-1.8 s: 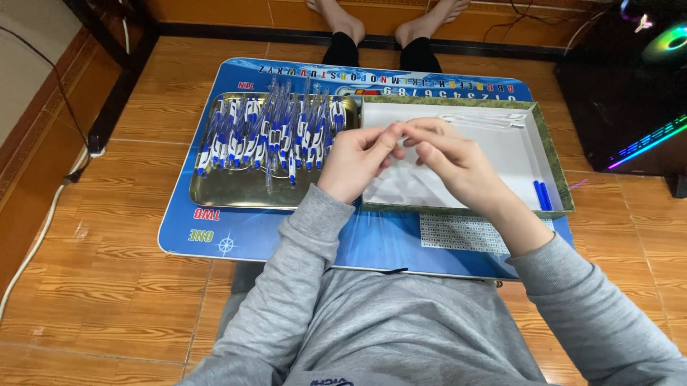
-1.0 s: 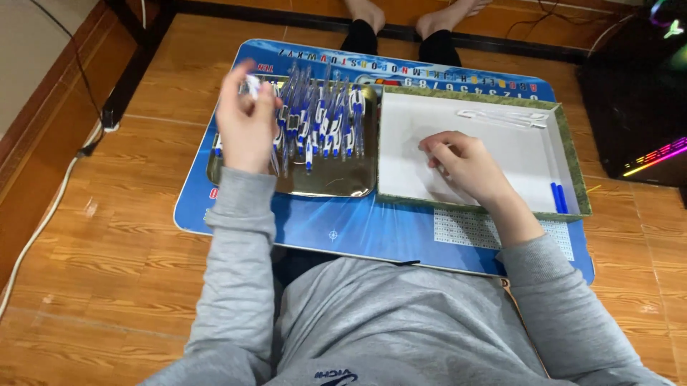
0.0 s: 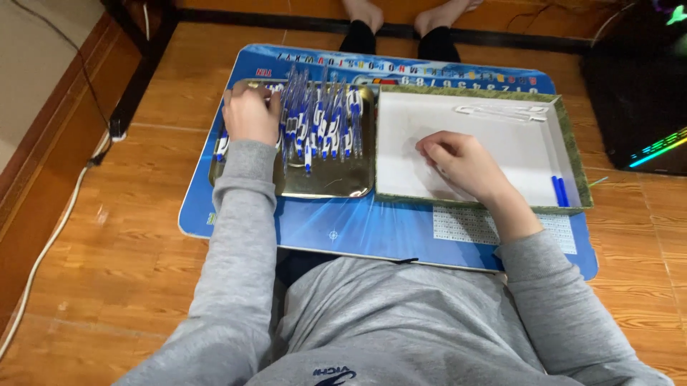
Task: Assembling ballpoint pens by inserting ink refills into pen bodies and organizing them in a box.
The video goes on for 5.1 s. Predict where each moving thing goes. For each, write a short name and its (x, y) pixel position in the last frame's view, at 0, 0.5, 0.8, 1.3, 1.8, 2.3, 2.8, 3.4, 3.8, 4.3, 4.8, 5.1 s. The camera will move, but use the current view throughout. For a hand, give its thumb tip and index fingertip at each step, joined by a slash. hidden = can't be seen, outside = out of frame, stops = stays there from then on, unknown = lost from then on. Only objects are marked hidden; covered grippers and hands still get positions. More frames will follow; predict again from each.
thin blue ink refill: hidden hidden hidden hidden (438, 163) (446, 143) (449, 155) (446, 161) (448, 162) (461, 151) (528, 127) (526, 115)
clear pen barrel with white clip: hidden hidden hidden hidden hidden hidden hidden hidden hidden (307, 122) (431, 103) (450, 104)
blue pen plunger: hidden hidden hidden hidden hidden hidden hidden hidden hidden hidden (400, 116) (421, 101)
left hand: (275, 96)/(269, 97) (412, 130)/(411, 131) (408, 134)/(405, 136) (408, 134)/(399, 143) (335, 117)/(334, 112) outside/(567, 357) outside/(569, 379) (328, 98)/(318, 80) (317, 143)/(319, 137) (310, 117)/(319, 103) (418, 122)/(427, 94) (447, 114)/(445, 87)
right hand: (427, 149)/(416, 150) (431, 163)/(421, 172) (421, 195)/(418, 201) (407, 201)/(398, 197) (442, 172)/(427, 161) (450, 152)/(442, 152) (454, 161)/(451, 161) (443, 166)/(441, 162) (446, 166)/(442, 165) (456, 157)/(451, 158) (512, 123)/(484, 120) (508, 105)/(479, 102)

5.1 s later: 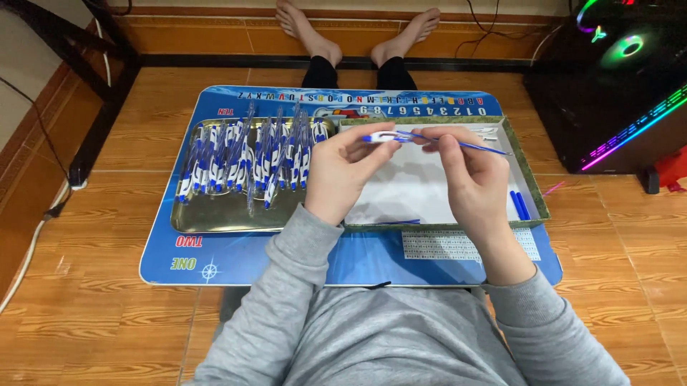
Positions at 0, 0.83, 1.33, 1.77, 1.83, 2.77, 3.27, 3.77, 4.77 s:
thin blue ink refill: (462, 144) (432, 146) (451, 128) (576, 107) (568, 106) (498, 170) hidden hidden (429, 47)
clear pen barrel with white clip: (397, 136) (381, 148) (391, 155) (426, 179) (424, 171) (342, 144) (324, 148) (324, 150) (365, 81)
blue pen plunger: (367, 138) (379, 135) (413, 134) (500, 125) (498, 137) (512, 196) (505, 193) stops
thin blue ink refill: hidden hidden hidden hidden hidden (341, 155) (330, 155) (332, 155) (363, 111)
left hand: (395, 146)/(391, 122) (394, 158)/(390, 139) (402, 164)/(394, 148) (425, 185)/(435, 179) (420, 181)/(432, 175) (336, 127)/(333, 100) (313, 118)/(312, 105) (313, 117)/(311, 105) (350, 139)/(360, 131)
right hand: (445, 137)/(421, 135) (429, 139)/(405, 142) (440, 133)/(418, 121) (528, 103)/(512, 112) (521, 112)/(509, 120) (504, 170)/(510, 167) unknown

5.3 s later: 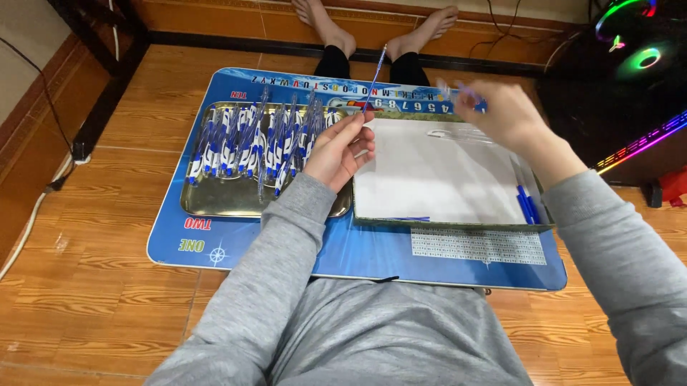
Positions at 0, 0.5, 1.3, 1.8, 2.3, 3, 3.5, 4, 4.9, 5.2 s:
thin blue ink refill: (478, 104) (490, 126) (452, 62) (384, 115) (380, 115) (375, 114) (388, 94) (415, 74) (417, 179) (409, 194)
clear pen barrel with white clip: (455, 94) (463, 139) (452, 150) stops
thin blue ink refill: (375, 80) (382, 90) (394, 106) (368, 92) (370, 94) (363, 94) (357, 92) (379, 107) (399, 199) (404, 220)
small metal spring: (383, 53) (392, 63) (409, 82) hidden hidden hidden hidden hidden hidden hidden
right hand: (462, 107)/(465, 101) (481, 137)/(483, 131) (423, 73)/(412, 74) (372, 128)/(367, 131) (370, 134)/(362, 134) (368, 132)/(360, 133) (377, 113)/(366, 113) (384, 82)/(379, 72) (413, 204)/(407, 198) (407, 219)/(405, 218)

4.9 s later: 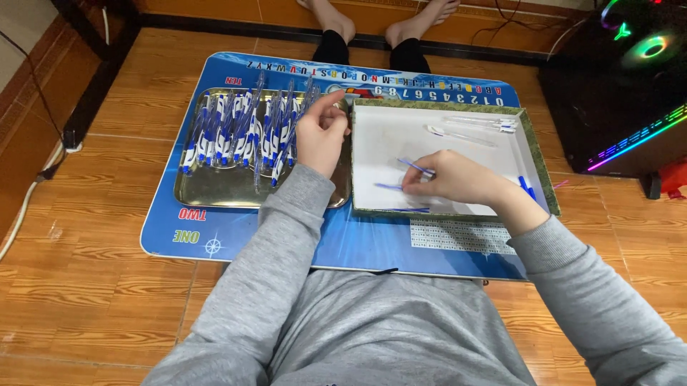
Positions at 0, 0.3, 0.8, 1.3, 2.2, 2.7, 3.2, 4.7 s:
thin blue ink refill: (419, 168) (410, 184) (407, 185) (416, 167) (441, 146) (463, 129) (451, 116) (531, 187)
thin blue ink refill: (399, 189) (404, 210) hidden hidden hidden hidden hidden hidden
clear pen barrel with white clip: hidden hidden hidden hidden (358, 97) (405, 127) (398, 128) (349, 135)
blue pen plunger: hidden hidden hidden hidden (335, 86) (372, 97) (395, 91) (527, 206)
left hand: (341, 120)/(345, 95) (342, 119)/(347, 97) (342, 119)/(351, 111) (333, 139)/(339, 128) (360, 99)/(356, 83) (400, 113)/(399, 104) (408, 120)/(397, 109) (344, 113)/(357, 112)
right hand: (414, 193)/(408, 188) (407, 209)/(406, 208) (407, 211)/(406, 212) (405, 190)/(400, 189) (448, 114)/(421, 118) (436, 118)/(418, 113) (441, 104)/(408, 111) (521, 202)/(514, 195)

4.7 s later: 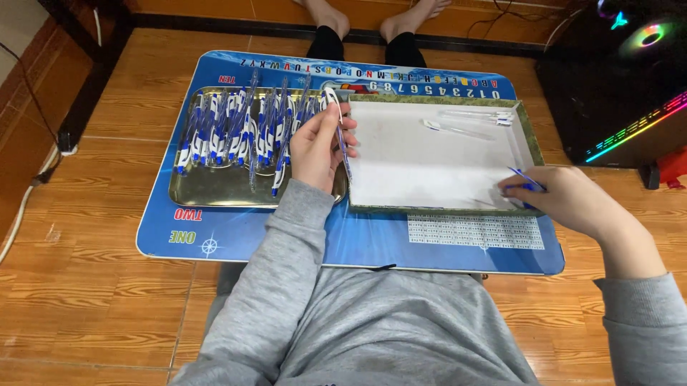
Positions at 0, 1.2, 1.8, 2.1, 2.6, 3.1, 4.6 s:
thin blue ink refill: (526, 179) (524, 183) (427, 126) (430, 117) (467, 85) (578, 46) (479, 116)
clear pen barrel with white clip: (339, 131) (337, 138) (366, 131) (388, 122) (420, 93) (527, 62) (473, 122)
thin blue ink refill: (342, 144) (341, 145) (373, 135) (392, 123) (369, 122) (382, 106) (378, 105)
left hand: (333, 108)/(348, 106) (325, 114)/(329, 102) (336, 114)/(337, 106) (340, 114)/(342, 112) (357, 123)/(369, 124) (352, 122)/(367, 124) (350, 121)/(364, 122)
right hand: (516, 195)/(509, 188) (506, 205)/(518, 206) (405, 146)/(398, 114) (393, 135)/(388, 112) (433, 87)/(426, 77) (525, 61)/(523, 58) (473, 122)/(480, 137)

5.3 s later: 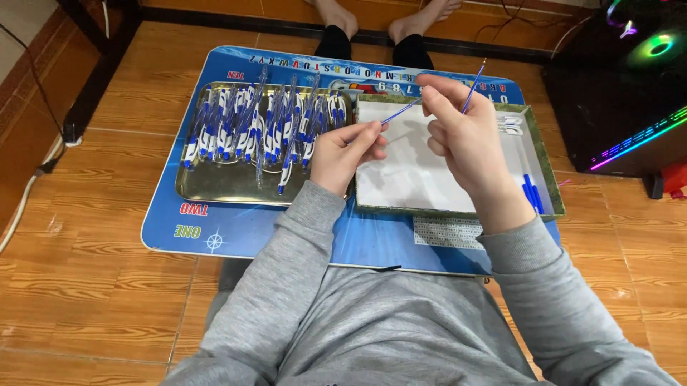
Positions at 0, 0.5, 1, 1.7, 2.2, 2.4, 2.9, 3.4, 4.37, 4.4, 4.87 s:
thin blue ink refill: (473, 87) (470, 64) (382, 99) (383, 96) (400, 83) (397, 85) (419, 121) (401, 180) (393, 181) (393, 180) (396, 177)
thin blue ink refill: (404, 110) (392, 98) (390, 102) (389, 101) (385, 98) (369, 93) (394, 139) (389, 204) (407, 207) stops
small metal spring: (424, 99) hidden hidden hidden hidden hidden (374, 114) stops
left hand: (377, 125)/(381, 123) (369, 128)/(377, 125) (368, 126)/(375, 126) (367, 126)/(374, 126) (365, 125)/(368, 120) (356, 121)/(360, 117) (349, 125)/(349, 115) (350, 135)/(359, 121) (351, 135)/(361, 123) (351, 135)/(361, 123) (325, 129)/(328, 126)
right hand: (430, 89)/(423, 77) (421, 76)/(412, 76) (363, 115)/(360, 114) (371, 107)/(359, 103) (384, 98)/(368, 99) (374, 97)/(359, 84) (398, 148)/(397, 136) (394, 207)/(398, 203) (389, 207)/(389, 204) stops

